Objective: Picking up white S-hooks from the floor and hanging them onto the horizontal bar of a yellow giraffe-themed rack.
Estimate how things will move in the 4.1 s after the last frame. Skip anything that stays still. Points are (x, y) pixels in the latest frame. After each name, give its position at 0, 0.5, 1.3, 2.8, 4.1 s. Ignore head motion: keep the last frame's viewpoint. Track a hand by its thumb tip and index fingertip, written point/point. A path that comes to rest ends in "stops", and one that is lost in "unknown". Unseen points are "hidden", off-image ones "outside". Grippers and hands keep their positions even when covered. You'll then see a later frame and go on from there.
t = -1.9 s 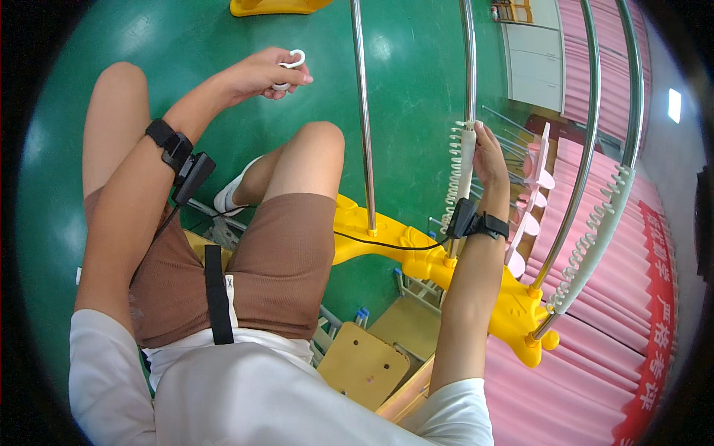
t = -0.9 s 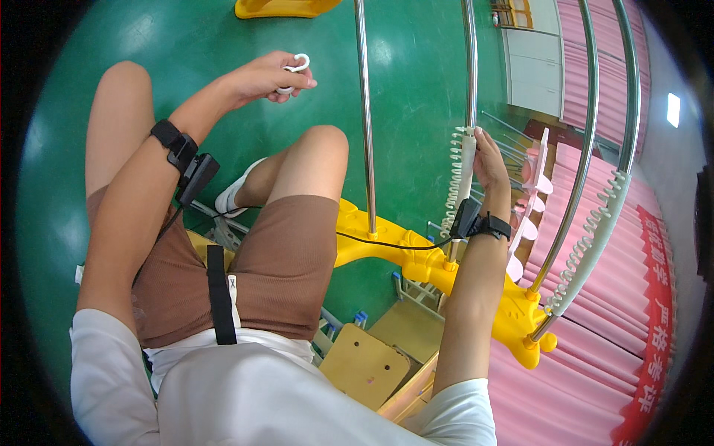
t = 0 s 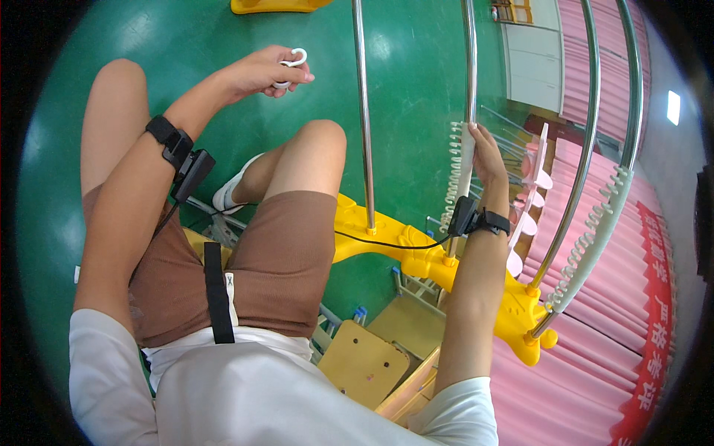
white S-hook: (291, 65) (296, 66) (297, 81) (476, 126) (474, 126)
left hand: (312, 74)/(304, 76) (319, 75)/(305, 78) (309, 65)/(302, 75) (294, 69)/(286, 78) (297, 74)/(287, 83)
right hand: (472, 120)/(463, 119) (472, 116)/(461, 119) (285, 94)/(294, 72) (471, 125)/(482, 117) (468, 117)/(465, 123)

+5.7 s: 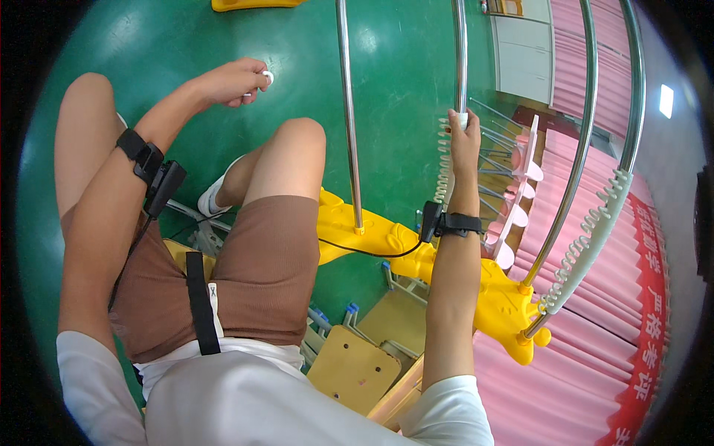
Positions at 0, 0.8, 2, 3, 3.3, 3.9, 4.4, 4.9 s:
white S-hook: (262, 81) (272, 71) (487, 108) (476, 116) (475, 118) (469, 113) stops
left hand: (272, 76)/(261, 86) (276, 61)/(271, 66) (271, 65)/(267, 50) (270, 70)/(263, 58) (271, 72)/(265, 59) (270, 74)/(263, 63) (273, 71)/(267, 65) (275, 73)/(266, 71)
right hand: (450, 108)/(461, 106) (468, 109)/(463, 109) (483, 102)/(480, 102) (472, 109)/(479, 106) (470, 110)/(484, 107) (458, 100)/(465, 100) (476, 106)/(475, 98) (482, 109)/(477, 98)

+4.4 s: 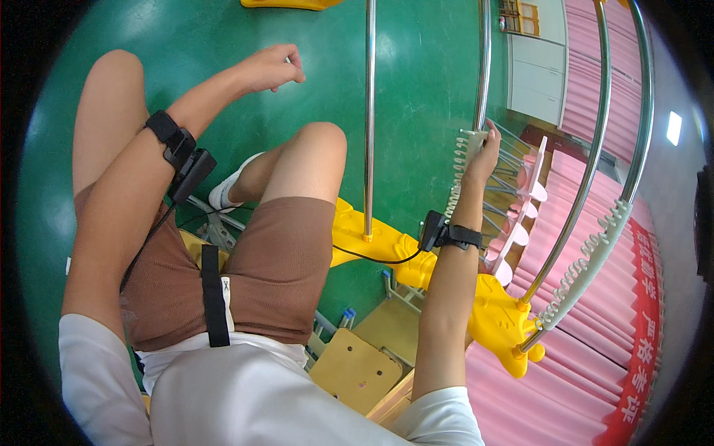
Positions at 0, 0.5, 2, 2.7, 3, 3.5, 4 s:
left hand: (301, 74)/(294, 67) (302, 77)/(293, 73) (298, 76)/(290, 78) stops
right hand: (490, 126)/(489, 118) (495, 130)/(491, 118) (488, 128)/(482, 126) (488, 128)/(473, 130) (488, 128)/(474, 130) (489, 126)/(475, 128) (488, 132)/(493, 118)

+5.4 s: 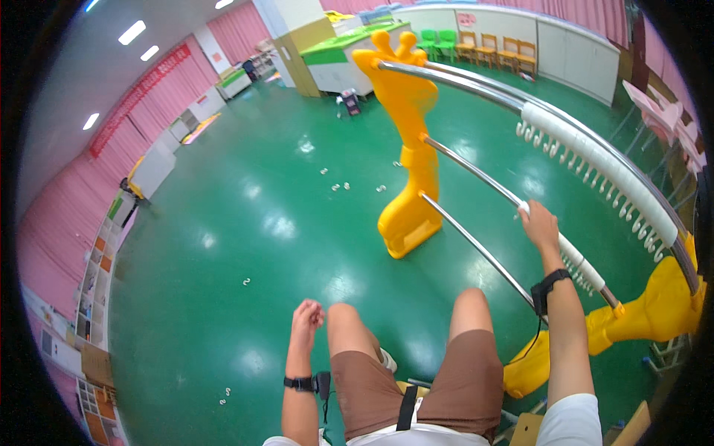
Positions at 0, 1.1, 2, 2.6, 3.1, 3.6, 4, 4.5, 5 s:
left hand: (314, 300)/(316, 304) (287, 345)/(290, 348) (239, 302)/(243, 304) (234, 229)/(236, 235) (221, 223)/(223, 231) (215, 199)/(218, 204) (243, 146)/(241, 149) (272, 113)/(271, 116) (315, 94)/(315, 95)
right hand: (521, 208)/(530, 205) (526, 217)/(533, 209) (447, 274)/(466, 255) (391, 242)/(402, 248) (353, 185)/(361, 192) (323, 175)/(331, 182) (319, 181)/(324, 189) (317, 137)/(319, 143) (282, 148)/(288, 154)

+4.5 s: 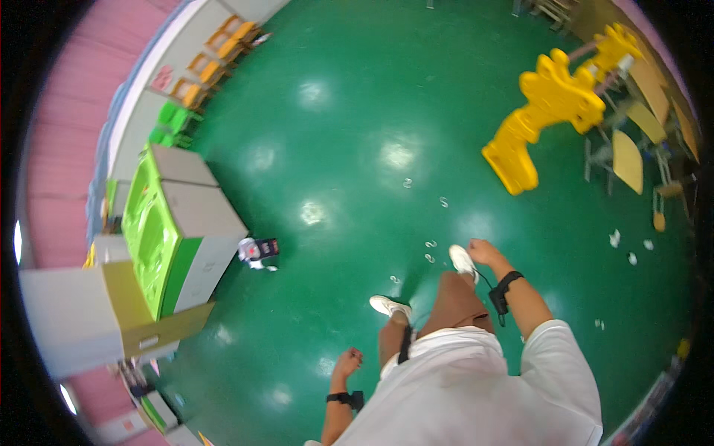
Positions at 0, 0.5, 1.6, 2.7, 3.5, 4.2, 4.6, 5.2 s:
white S-hook: (394, 280) (394, 280) (394, 280) (394, 280) (416, 242) (435, 209) (434, 213) (438, 205)
white S-hook: (430, 259) (430, 259) (430, 259) hidden (449, 216) (451, 216) (449, 217) (443, 218)
white S-hook: (407, 183) (407, 183) (407, 183) hidden hidden (435, 202) (435, 207) hidden
left hand: (358, 351)/(359, 352) (323, 276)/(320, 278) (401, 179)/(408, 170) (395, 264)/(398, 267) (392, 280)/(393, 281) (435, 203)/(436, 199) (434, 207)/(435, 204) (440, 199)/(446, 195)
right hand: (468, 247)/(470, 246) (459, 305)/(461, 297) (433, 259)/(424, 251) (448, 221)/(446, 214) (450, 218)/(453, 211) (452, 218)/(455, 206) (453, 219)/(452, 206) (450, 224)/(449, 209)

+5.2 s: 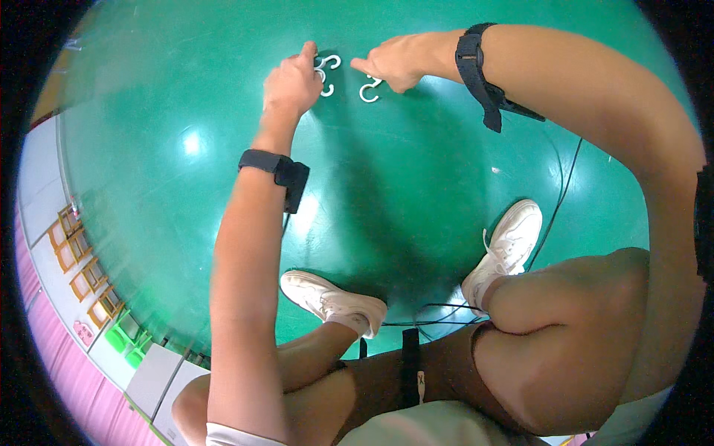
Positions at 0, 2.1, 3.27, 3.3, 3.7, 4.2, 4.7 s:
white S-hook: (370, 88) (366, 103) (346, 96) (347, 96) (341, 93) (348, 83) (343, 106)
white S-hook: hidden (391, 86) (370, 100) (371, 100) (374, 104) (388, 99) hidden
white S-hook: (326, 62) (327, 90) (338, 96) (338, 96) (334, 93) (335, 80) (332, 110)
white S-hook: hidden (332, 101) (336, 100) (336, 100) (332, 97) (333, 86) (328, 119)
left hand: (312, 69)/(312, 47) (325, 85)/(347, 88) (340, 93)/(346, 99) (340, 93)/(346, 98) (335, 92)/(340, 90) (336, 83)/(349, 84) (333, 104)/(332, 125)
right hand: (401, 80)/(359, 59) (363, 97)/(370, 103) (357, 100)/(352, 92) (358, 101)/(351, 93) (360, 92)/(353, 94) (374, 111)/(383, 99) (422, 69)/(421, 67)

